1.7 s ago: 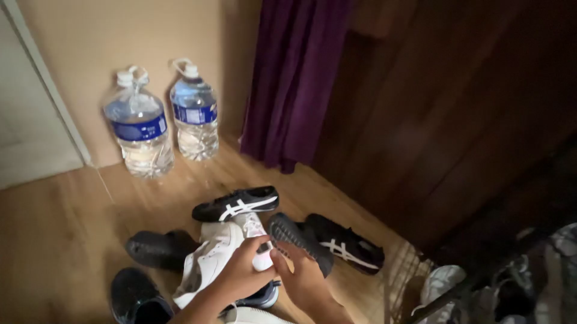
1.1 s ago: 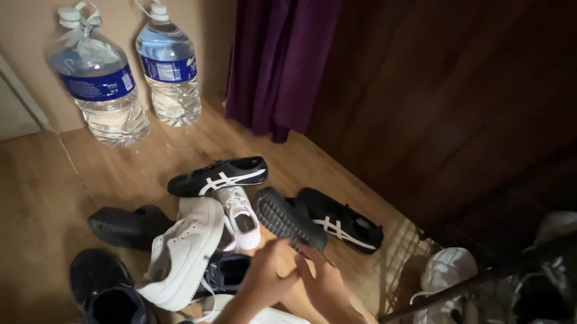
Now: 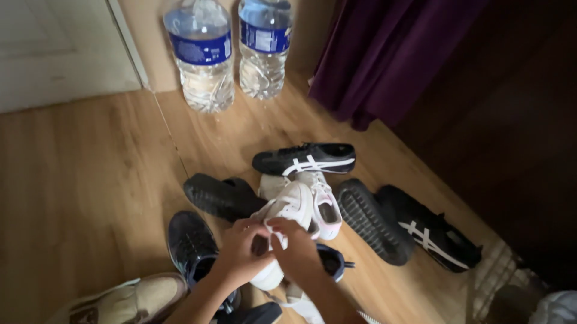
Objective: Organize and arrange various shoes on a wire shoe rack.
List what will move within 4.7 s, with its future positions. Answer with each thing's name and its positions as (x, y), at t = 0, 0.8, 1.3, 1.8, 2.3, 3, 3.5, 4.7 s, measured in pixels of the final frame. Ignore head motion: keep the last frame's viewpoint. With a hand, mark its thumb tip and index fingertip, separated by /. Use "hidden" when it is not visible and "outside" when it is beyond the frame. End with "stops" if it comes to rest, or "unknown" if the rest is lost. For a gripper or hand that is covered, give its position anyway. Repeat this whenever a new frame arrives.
navy sneaker with white stripes: (252, 316) outside outside outside hidden hidden hidden hidden
white leather sneaker: (281, 225) (279, 233) (284, 181) stops
left hand: (274, 253)/(265, 236) (255, 272)/(274, 240) (288, 294)/(285, 279) outside/(423, 247) unknown
right hand: (273, 237)/(270, 222) outside/(243, 318) (342, 318)/(316, 298) outside/(566, 296) outside unknown

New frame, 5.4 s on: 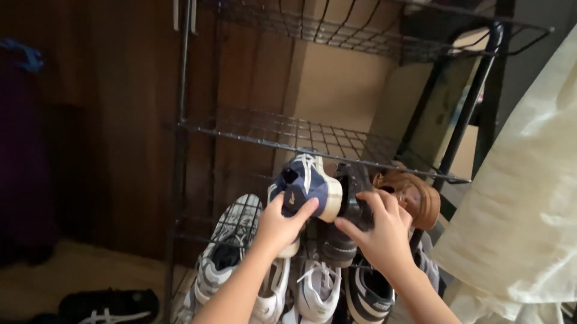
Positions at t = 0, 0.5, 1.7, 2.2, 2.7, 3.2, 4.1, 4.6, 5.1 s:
navy sneaker with white stripes: (309, 187) (306, 191) hidden hidden hidden hidden (299, 203) stops
navy sneaker with white stripes: (281, 216) (281, 230) hidden hidden hidden hidden (227, 261) stops
black sneaker with white stripes: outside outside outside outside outside outside outside outside (198, 239)
left hand: (316, 203)/(302, 202) (296, 210)/(275, 200) outside outside outside outside outside outside (179, 268)/(193, 247)
right hand: (340, 223)/(362, 197) (312, 204)/(323, 187) outside outside outside outside outside outside (167, 312)/(164, 295)

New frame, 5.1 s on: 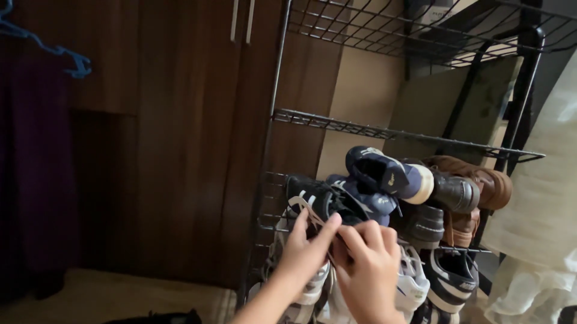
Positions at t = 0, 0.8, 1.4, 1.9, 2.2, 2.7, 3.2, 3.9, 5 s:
black sneaker with white stripes: (323, 205) (313, 201) (299, 192) (281, 223) stops
black sneaker with white stripes: (158, 319) (158, 319) (158, 319) (158, 319) (158, 319) outside outside outside (227, 296)
left hand: (334, 217)/(323, 210) (294, 184)/(300, 187) (305, 190)/(296, 183) (197, 247)/(203, 241) (154, 315)/(156, 309) outside outside outside (201, 322)/(175, 300)
right hand: (336, 247)/(338, 231) (307, 229)/(329, 194) (298, 220)/(323, 190) (195, 271)/(205, 251) outside/(169, 311) outside outside outside outside

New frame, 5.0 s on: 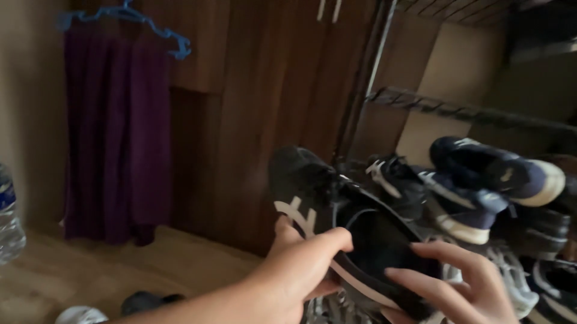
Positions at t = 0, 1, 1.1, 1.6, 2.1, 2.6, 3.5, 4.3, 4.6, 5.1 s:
navy sneaker with white stripes: (494, 169) (494, 169) (494, 169) (494, 169) (494, 169) (494, 169) (489, 172) (458, 161) (461, 155) (474, 169)
black sneaker with white stripes: (397, 184) (397, 184) (397, 184) (361, 174) (360, 173) (369, 170) (380, 184) (386, 191) stops
black sneaker with white stripes: (352, 229) (433, 156) (427, 151) (412, 147) (390, 148) (397, 149) (402, 162) (403, 155) (402, 155) (409, 144)
left hand: (349, 236)/(309, 226) (425, 135)/(412, 152) (416, 132)/(404, 150) (383, 200)/(362, 172) (395, 193)/(385, 182) (401, 195)/(379, 171) (407, 211)/(367, 164) (415, 170)/(377, 138) (409, 169)/(371, 141) (312, 203)/(291, 167)
right hand: (398, 303)/(397, 273) (436, 172)/(466, 157) (432, 161)/(464, 143) (419, 177)/(429, 139) (394, 187)/(390, 137) (405, 192)/(407, 133) (433, 190)/(437, 138) (465, 187)/(482, 152) (456, 169)/(491, 128) (321, 208)/(322, 173)

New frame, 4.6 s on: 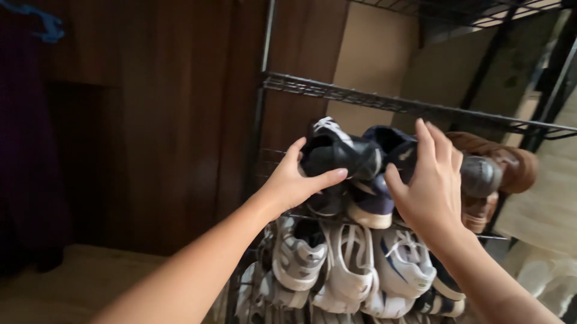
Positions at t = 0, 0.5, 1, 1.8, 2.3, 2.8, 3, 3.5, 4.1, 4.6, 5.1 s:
navy sneaker with white stripes: (395, 153) (434, 194) stops
black sneaker with white stripes: (338, 153) (311, 154) stops
left hand: (342, 174)/(305, 139) (235, 224)/(215, 178) outside/(106, 321) outside outside outside outside outside outside outside outside
right hand: (390, 168)/(422, 121) (240, 234)/(236, 191) outside outside outside outside outside outside outside outside outside

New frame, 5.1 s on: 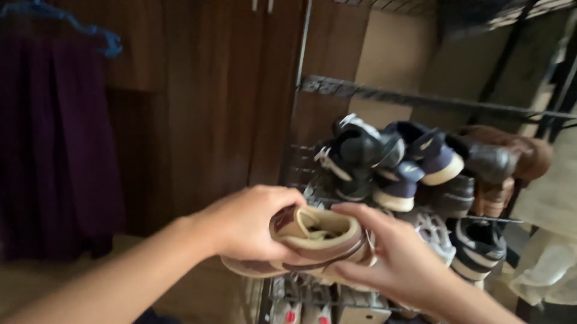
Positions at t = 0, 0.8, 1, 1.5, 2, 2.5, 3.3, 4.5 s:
beige and brown sneaker: (302, 241) (547, 16) (568, 1) (502, 53) (483, 76) (484, 78) (485, 80) (482, 84)
left hand: (299, 265)/(303, 222) (533, 42)/outside (512, 34)/outside (499, 85)/(495, 48) (473, 107)/(459, 79) (480, 96)/(451, 73) (461, 95)/(446, 85) (485, 114)/(449, 85)
right hand: (335, 269)/(333, 211) outside (555, 59)/outside (514, 80)/(505, 33) (505, 104)/(482, 79) (496, 107)/(491, 69) (494, 102)/(507, 67) (487, 96)/(505, 97)

